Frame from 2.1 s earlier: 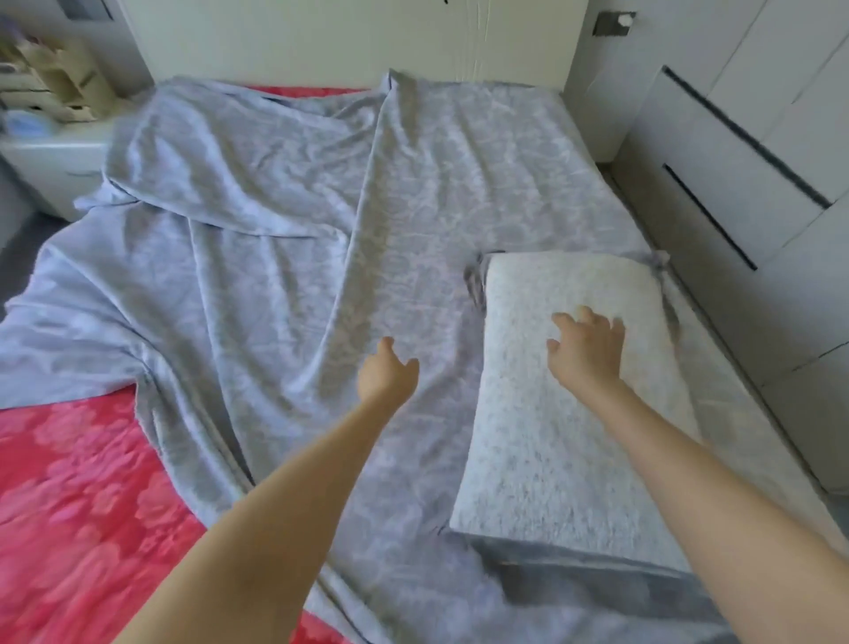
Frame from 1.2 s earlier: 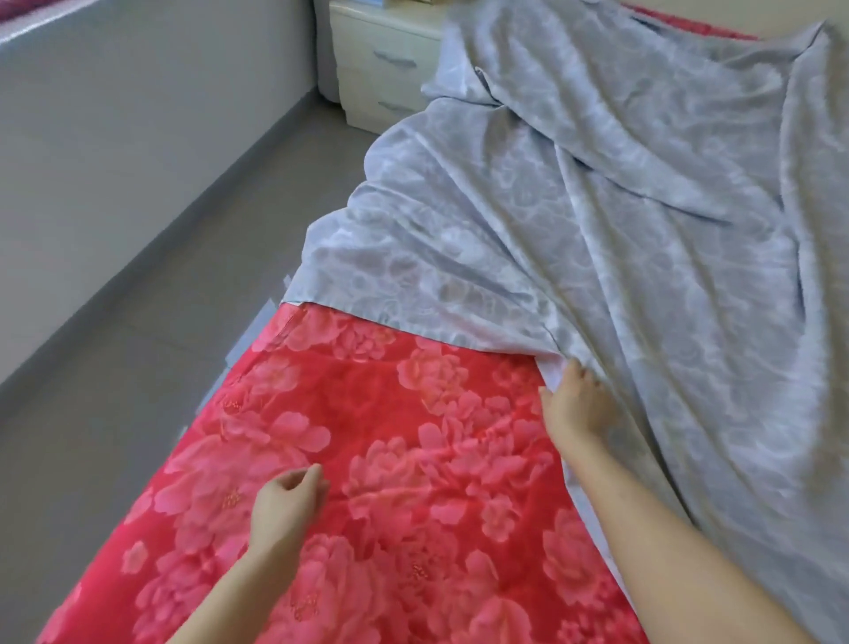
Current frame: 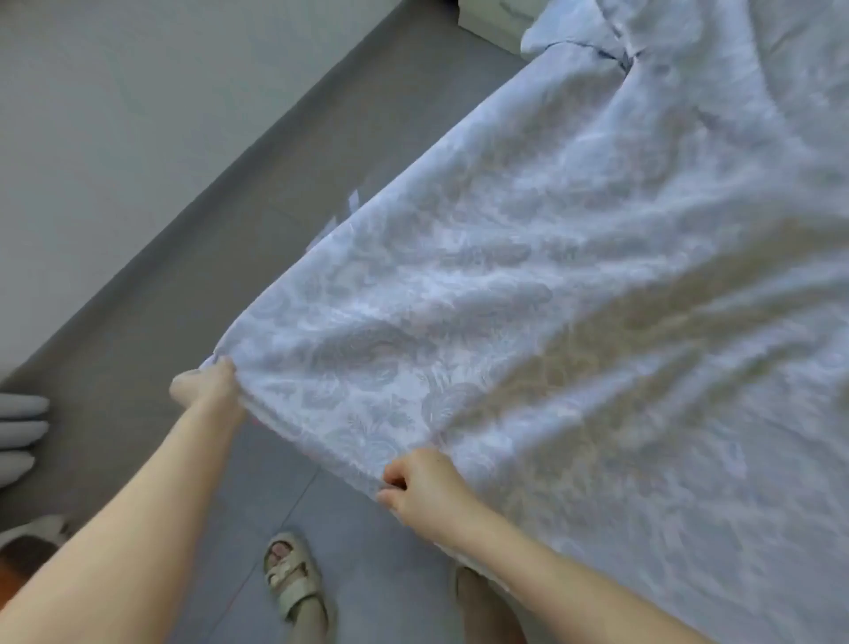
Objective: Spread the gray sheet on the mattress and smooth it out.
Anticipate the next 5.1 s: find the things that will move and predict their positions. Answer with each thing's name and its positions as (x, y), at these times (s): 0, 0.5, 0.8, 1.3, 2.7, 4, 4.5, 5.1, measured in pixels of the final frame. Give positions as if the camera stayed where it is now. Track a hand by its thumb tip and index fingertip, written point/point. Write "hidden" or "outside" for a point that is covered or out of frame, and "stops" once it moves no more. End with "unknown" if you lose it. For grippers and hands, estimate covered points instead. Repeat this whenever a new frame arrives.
gray floral bed sheet: (610, 312) (719, 290) (719, 290) (719, 290) (719, 290) outside outside outside
left hand: (232, 364)/(228, 355) (132, 389)/(116, 398) (155, 229)/(161, 231) outside outside outside outside outside
right hand: (387, 486)/(412, 493) (331, 451)/(347, 457) (351, 294)/(360, 315) outside outside outside outside outside

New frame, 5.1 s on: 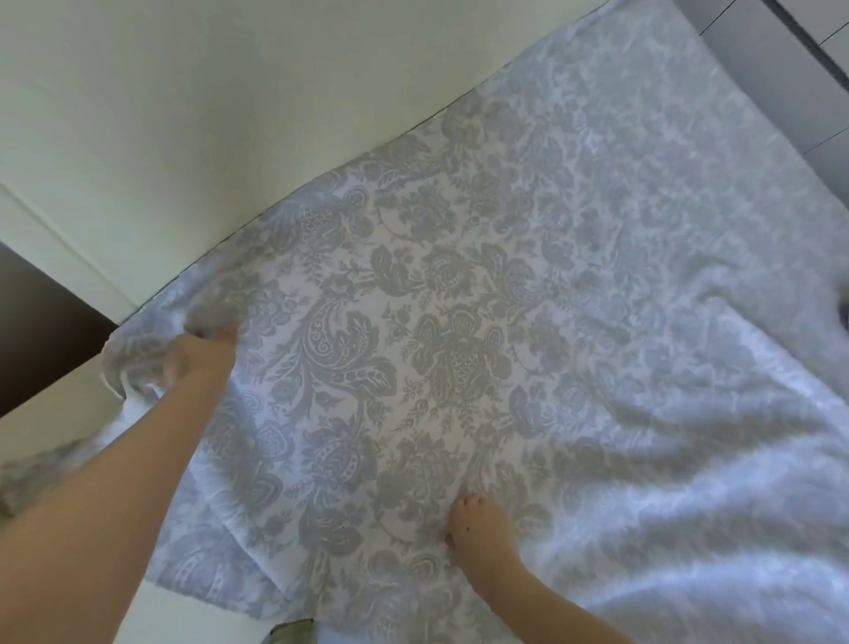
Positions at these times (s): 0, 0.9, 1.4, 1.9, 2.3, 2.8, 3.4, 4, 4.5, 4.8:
gray floral bed sheet: (531, 352) (400, 320) (338, 372) (341, 376) (337, 354) (369, 330) (379, 338) (404, 350) (356, 328) (343, 315)
left hand: (218, 322)/(211, 342) (185, 398)/(196, 391) (196, 437)/(155, 464) (190, 382)/(235, 372) (59, 489)/(81, 454) (120, 471)/(132, 448) (219, 511)/(250, 489) (203, 502)/(232, 487) (219, 383)/(244, 373) (163, 349)/(198, 346)
right hand: (460, 519)/(464, 513) (246, 352)/(244, 348) (223, 398)/(258, 373) (230, 369)/(277, 348) (200, 456)/(129, 445) (256, 396)/(262, 389) (313, 485)/(313, 462) (335, 481)/(346, 452) (207, 332)/(198, 322) (196, 321)/(181, 306)

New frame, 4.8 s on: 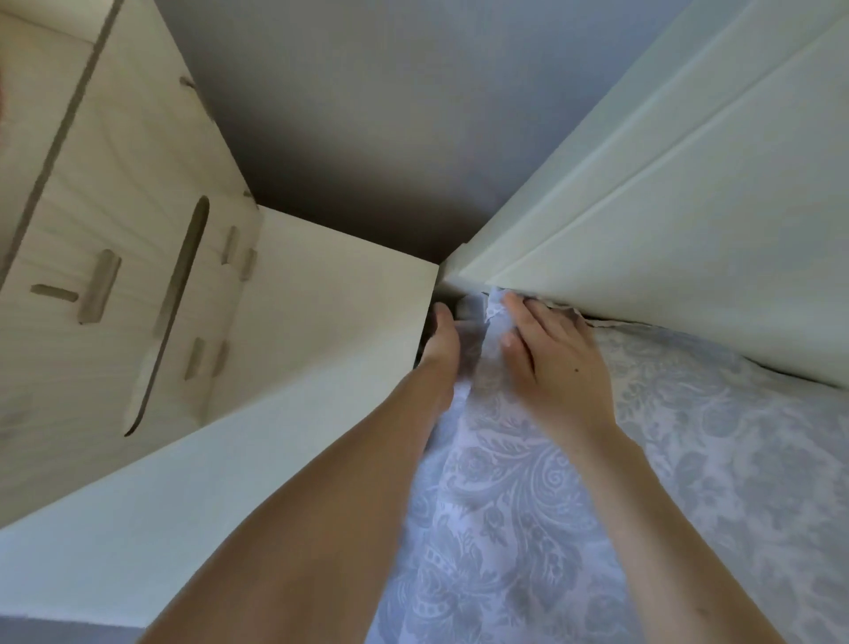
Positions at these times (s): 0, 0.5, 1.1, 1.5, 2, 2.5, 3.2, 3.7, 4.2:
gray floral bed sheet: (624, 491) (638, 486) (639, 507) (610, 486) (578, 472) (627, 500) outside (817, 610) (807, 592)
left hand: (446, 304)/(455, 323) (491, 308)/(512, 340) (471, 283)/(477, 320) (456, 324)/(487, 339) (478, 287)/(491, 329) (517, 300)/(565, 356) (661, 351)/(694, 402) (609, 365)/(611, 409) (635, 380)/(629, 407)
right hand: (512, 331)/(505, 297) (582, 357)/(572, 332) (624, 372)/(622, 345) (518, 338)/(502, 314) (521, 328)/(503, 306) (604, 357)/(573, 321) outside (801, 306)/(733, 341) outside/(701, 336)

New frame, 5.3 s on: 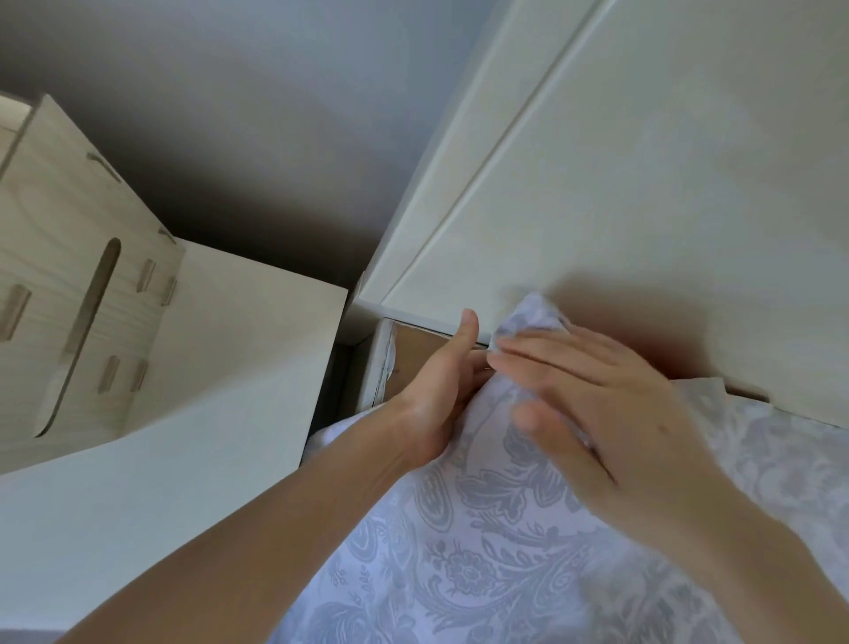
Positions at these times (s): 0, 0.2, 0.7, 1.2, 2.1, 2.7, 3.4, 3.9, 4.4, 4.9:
gray floral bed sheet: (544, 531) (560, 517) (568, 511) (507, 495) (493, 492) (486, 516) (525, 539) (549, 571) (538, 539) (493, 492)
left hand: (470, 308)/(527, 363) (471, 315)/(504, 359) (463, 310)/(510, 368) (420, 323)/(481, 368) (348, 365)/(394, 402) (383, 375)/(372, 341) (394, 374)/(378, 383) (474, 438)/(470, 452) (461, 344)/(479, 393) (386, 334)/(422, 382)
right hand: (520, 395)/(490, 364) (504, 317)/(493, 371) (675, 342)/(623, 335) (443, 348)/(456, 369) (399, 328)/(427, 358) (549, 431)/(522, 416) (545, 442)/(515, 406) (555, 451)/(519, 363) (465, 366)/(455, 349) (409, 327)/(415, 342)

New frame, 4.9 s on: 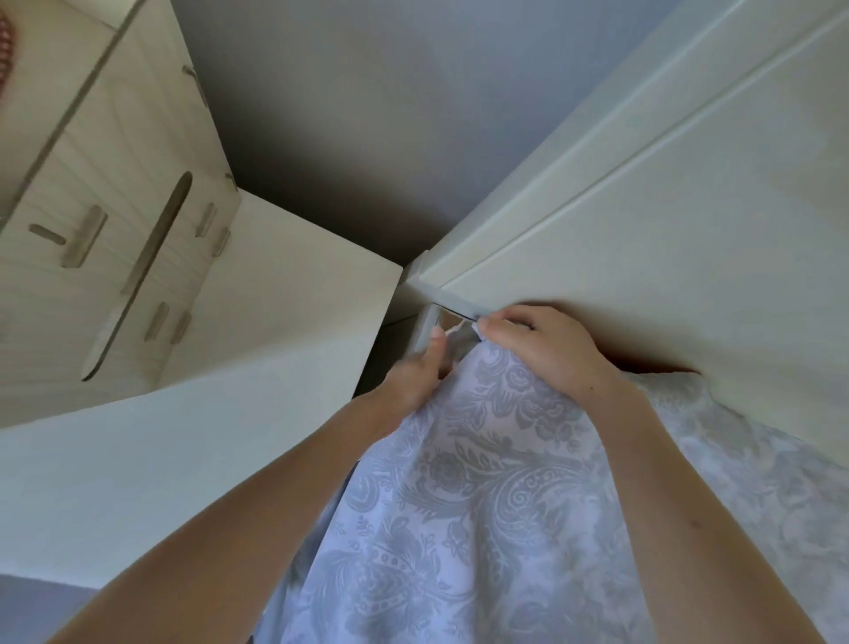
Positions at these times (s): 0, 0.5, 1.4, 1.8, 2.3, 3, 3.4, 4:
gray floral bed sheet: (544, 505) (539, 503) (570, 502) (542, 509) (540, 554) (491, 582) (474, 599) (540, 584)
left hand: (442, 321)/(469, 376) (463, 356)/(466, 401) (455, 290)/(478, 336) (454, 305)/(463, 331) (375, 408)/(400, 455) (363, 479)/(393, 508) (354, 486)/(360, 524) (413, 567)/(408, 568)
right hand: (477, 317)/(477, 334) (493, 322)/(491, 344) (530, 330)/(524, 327) (487, 324)/(486, 325) (515, 377)/(503, 365) (388, 460)/(405, 455) (378, 448)/(393, 444) outside

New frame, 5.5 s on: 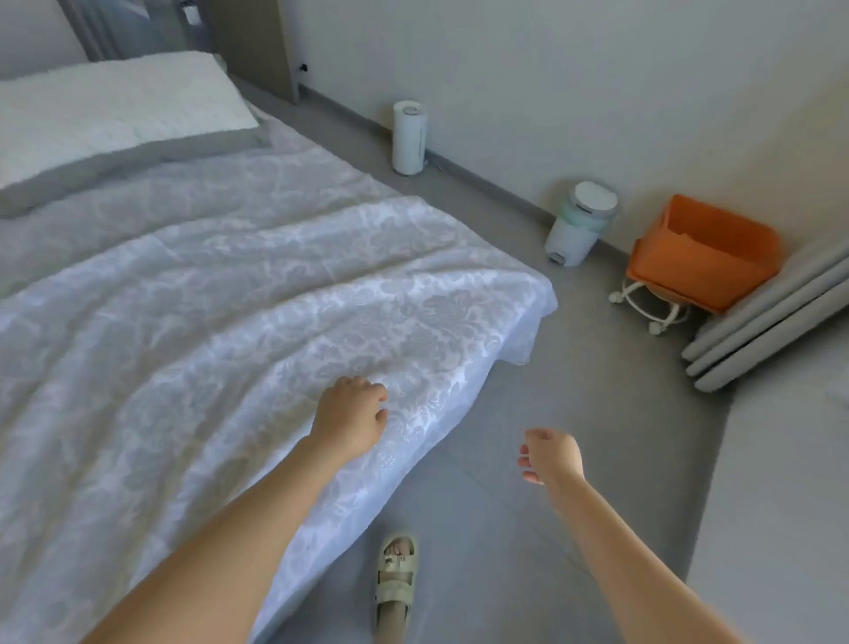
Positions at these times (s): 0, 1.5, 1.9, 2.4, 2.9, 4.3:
gray floral bed sheet: (225, 345) (480, 235) (501, 222) (490, 241) (498, 249) (503, 221)
left hand: (385, 400)/(385, 388) (488, 248)/(490, 250) (508, 205)/(505, 213) (530, 249)/(522, 256) (531, 274)/(511, 284) (540, 215)/(522, 240)
right hand: (530, 441)/(520, 445) (549, 282)/(560, 281) (567, 247)/(578, 248) (563, 290)/(558, 299) (544, 280)/(533, 280) (536, 239)/(510, 239)

